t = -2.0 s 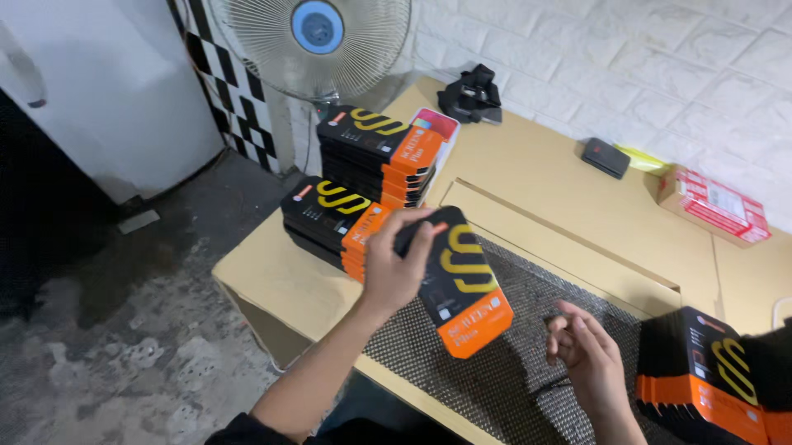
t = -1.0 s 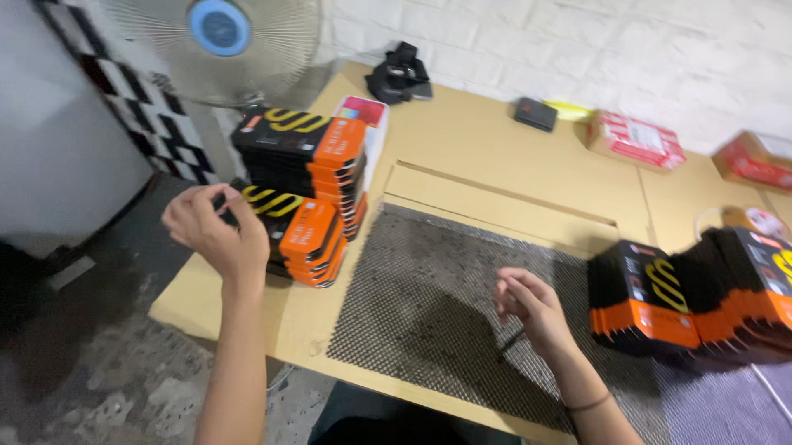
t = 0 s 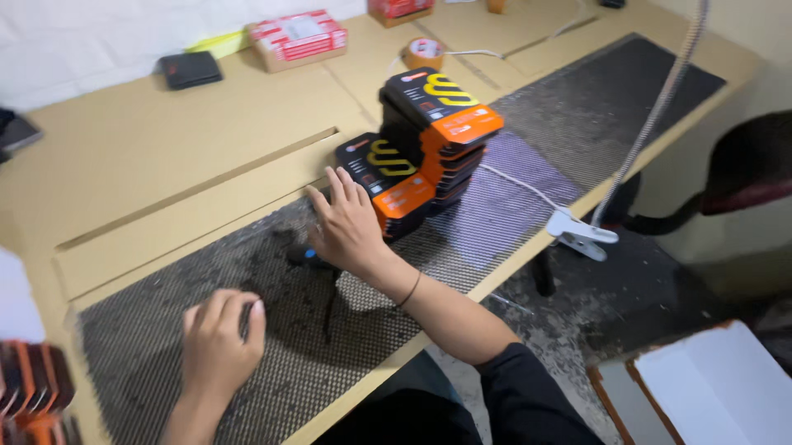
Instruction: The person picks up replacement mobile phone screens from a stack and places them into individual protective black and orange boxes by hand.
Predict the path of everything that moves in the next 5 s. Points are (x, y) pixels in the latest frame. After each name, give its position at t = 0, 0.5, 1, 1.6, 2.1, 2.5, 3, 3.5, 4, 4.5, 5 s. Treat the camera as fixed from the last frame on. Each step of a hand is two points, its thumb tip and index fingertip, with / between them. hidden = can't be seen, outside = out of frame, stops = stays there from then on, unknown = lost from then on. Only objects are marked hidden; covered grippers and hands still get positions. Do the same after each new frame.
black screen box with yellow logo: (385, 173) (379, 170) (239, 265) (206, 337) (220, 284) (271, 218) (215, 344) (229, 369) (182, 396) (187, 407) (187, 407)
orange Screen Plus cardboard sleeve: (405, 198) (414, 191) (296, 254) (232, 387) (211, 351) (209, 351) (66, 412) stops
left hand: (258, 309)/(257, 302) (262, 303)/(262, 305) (200, 306)/(181, 277) (177, 293)/(195, 288) (283, 335)/(186, 279) (256, 345)/(191, 284) (205, 304)/(185, 273) (264, 293)/(257, 280) (204, 286)/(209, 284) (159, 338)/(151, 316) (234, 338)/(208, 329)
right hand: (311, 227)/(309, 187) (357, 189)/(360, 166) (261, 291)/(229, 279) (247, 304)/(225, 285) (272, 274)/(276, 268) (307, 201)/(305, 192) (255, 311)/(262, 261) (267, 323)/(265, 309) (235, 332)/(245, 288) (260, 317)/(245, 286) (259, 323)/(250, 294)

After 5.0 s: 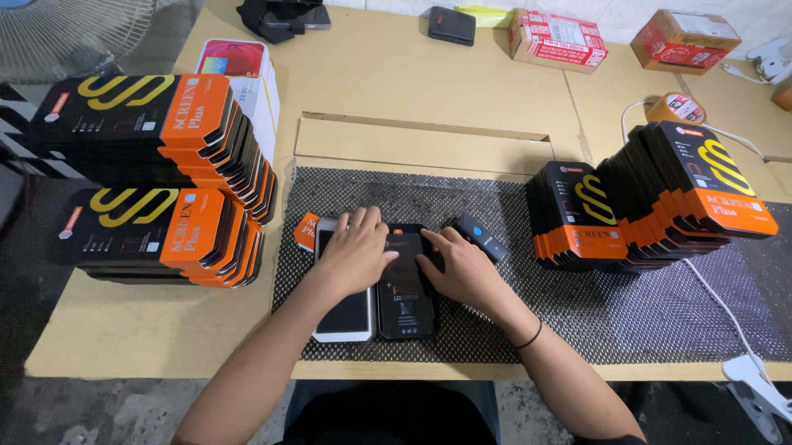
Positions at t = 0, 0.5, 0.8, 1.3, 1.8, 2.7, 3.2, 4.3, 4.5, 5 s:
replacement phone screen with orange back: (406, 282) (402, 249) (387, 218) (393, 254) (381, 256) (381, 254) (380, 242) (474, 156) (463, 163) (431, 193)
left hand: (394, 257)/(378, 237) (394, 213)/(392, 193) (357, 181)/(353, 165) (390, 203)/(386, 189) (383, 194)/(384, 193) (365, 183)/(368, 184) (370, 188)/(369, 188) (392, 272)/(387, 262) (372, 279)/(366, 270) (414, 332)/(403, 319)
right hand: (420, 259)/(422, 232) (418, 291)/(423, 292) (419, 264)/(431, 280) (404, 303)/(408, 312) (403, 315)/(413, 329) (421, 288)/(406, 256) (399, 296)/(403, 311) (457, 215)/(455, 232) (444, 225)/(442, 242) (423, 246)/(425, 259)

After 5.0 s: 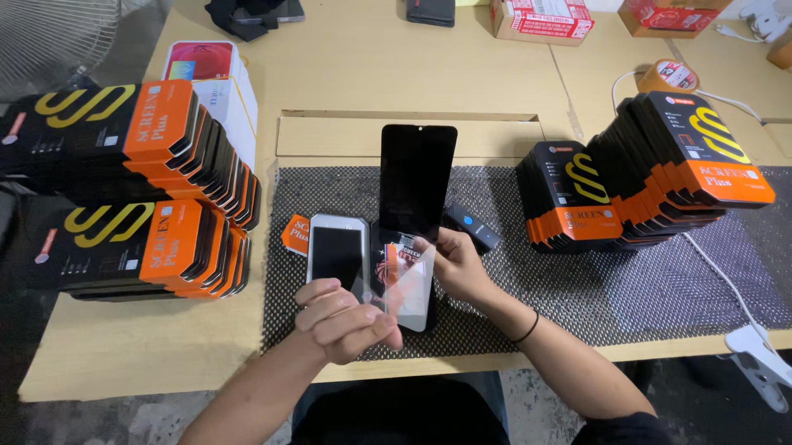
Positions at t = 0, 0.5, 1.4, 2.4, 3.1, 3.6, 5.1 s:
replacement phone screen with orange back: (413, 185) (393, 189) (394, 198) (405, 187) (391, 194) (366, 236) (377, 180)
left hand: (400, 333)/(389, 319) (486, 368)/(471, 344) (473, 384)/(461, 363) (424, 258)/(355, 181) (397, 239)/(389, 203) (345, 199)/(328, 250) (398, 251)/(373, 180)
right hand: (410, 240)/(413, 254) (410, 251)/(393, 260) (403, 256)/(414, 274) (406, 255)/(411, 259) (406, 271)/(406, 283) (390, 304)/(381, 312) (424, 241)/(411, 242)

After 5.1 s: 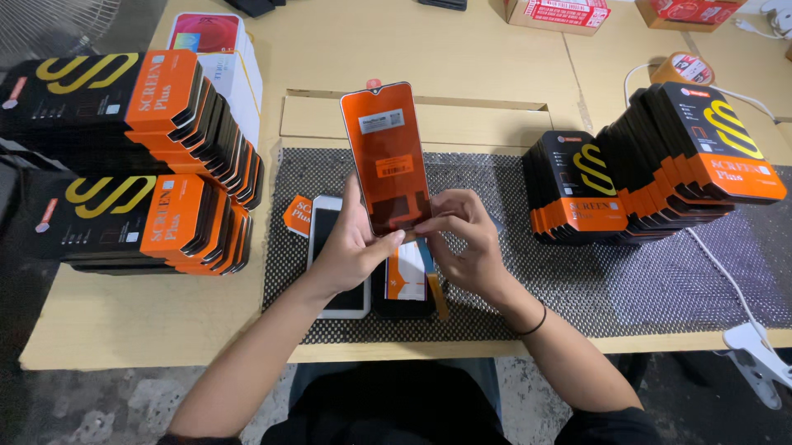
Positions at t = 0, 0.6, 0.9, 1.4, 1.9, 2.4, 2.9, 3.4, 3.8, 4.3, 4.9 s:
replacement phone screen with orange back: (386, 161) (389, 163) (388, 163) (392, 168) (381, 154) (338, 138) (356, 145) (354, 147) (350, 150) (359, 152) (363, 157)
small black barcode scanner with blue button: (475, 214) (475, 214) (475, 214) (475, 214) (475, 214) (475, 214) (475, 214) (475, 214) (475, 214) (465, 217) (438, 212)
left hand: (404, 233)/(382, 161) (397, 216)/(377, 155) (389, 209)/(377, 157) (399, 216)/(386, 168) (378, 199)/(362, 151) (342, 182)/(320, 141) (362, 186)/(341, 141) (351, 181)/(339, 144) (342, 176)/(335, 144) (353, 182)/(338, 140) (355, 186)/(349, 148)
right hand: (431, 225)/(418, 225) (412, 240)/(408, 248) (412, 234)/(410, 266) (393, 251)/(411, 253) (401, 248)/(392, 247) (389, 299)/(381, 294) (404, 304)/(386, 305) (401, 304)/(386, 308) (436, 236)/(423, 233) (462, 232)/(460, 213) (427, 219)/(435, 203)

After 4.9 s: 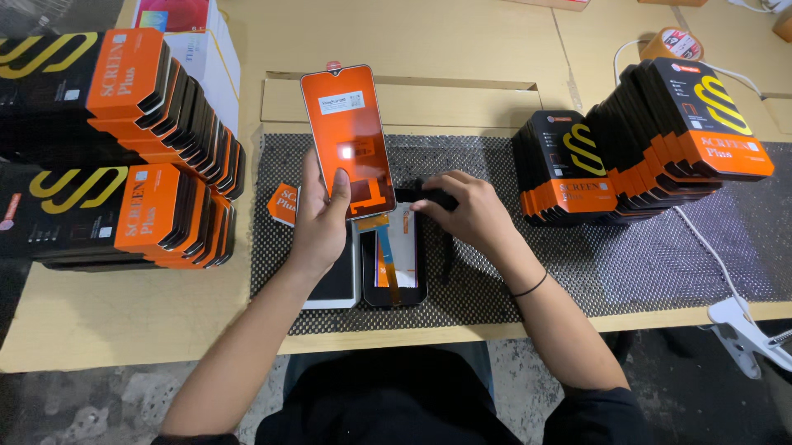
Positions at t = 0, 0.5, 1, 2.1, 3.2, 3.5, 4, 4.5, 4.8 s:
replacement phone screen with orange back: (349, 142) (345, 145) (350, 141) (376, 160) (372, 155) (388, 162) (426, 185) (458, 245) (439, 216)
small black barcode scanner with blue button: (428, 198) (460, 188) (446, 188) (436, 231) (442, 202) (444, 215) hidden hidden hidden
left hand: (341, 172)/(334, 133) (336, 171)/(329, 137) (358, 175)/(340, 142) (379, 191)/(371, 164) (382, 200)/(353, 147) (384, 207)/(365, 154) (411, 251)/(400, 166) (404, 288)/(437, 211) (401, 247)/(423, 229)
right hand: (417, 205)/(424, 188) (439, 208)/(449, 183) (430, 194)/(438, 178) (429, 245)/(436, 239) (415, 225)/(425, 174) (403, 232)/(412, 204) (458, 212)/(438, 194) (472, 237)/(458, 199) (467, 190)/(471, 178)

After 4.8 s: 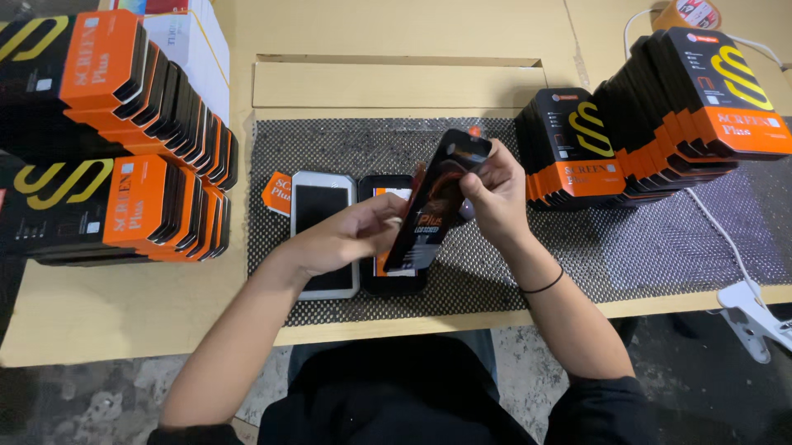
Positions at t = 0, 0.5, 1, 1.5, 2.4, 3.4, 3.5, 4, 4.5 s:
black screen box with yellow logo: (392, 235) (392, 235) (392, 235) (390, 238) (392, 231) (428, 143) (426, 144) (418, 149) (428, 142)
orange Screen Plus cardboard sleeve: (278, 192) (278, 192) (278, 192) (278, 192) (278, 192) (351, 205) (317, 184) stops
replacement phone screen with orange back: (436, 203) (392, 221) (389, 233) (399, 239) hidden hidden hidden hidden hidden
left hand: (398, 236)/(420, 216) (380, 215)/(371, 181) (329, 166)/(285, 165) (396, 205)/(393, 161) (416, 238)/(382, 166) (385, 223)/(348, 169) (406, 225)/(375, 166) (411, 211)/(361, 132) (411, 232)/(358, 126)
right hand: (467, 174)/(471, 162) (398, 204)/(407, 165) (393, 211)/(402, 177) (426, 168)/(420, 157) (415, 205)/(410, 181) (454, 156)/(497, 111) (455, 157)/(495, 113) (442, 163)/(483, 114) (448, 160)/(512, 111)

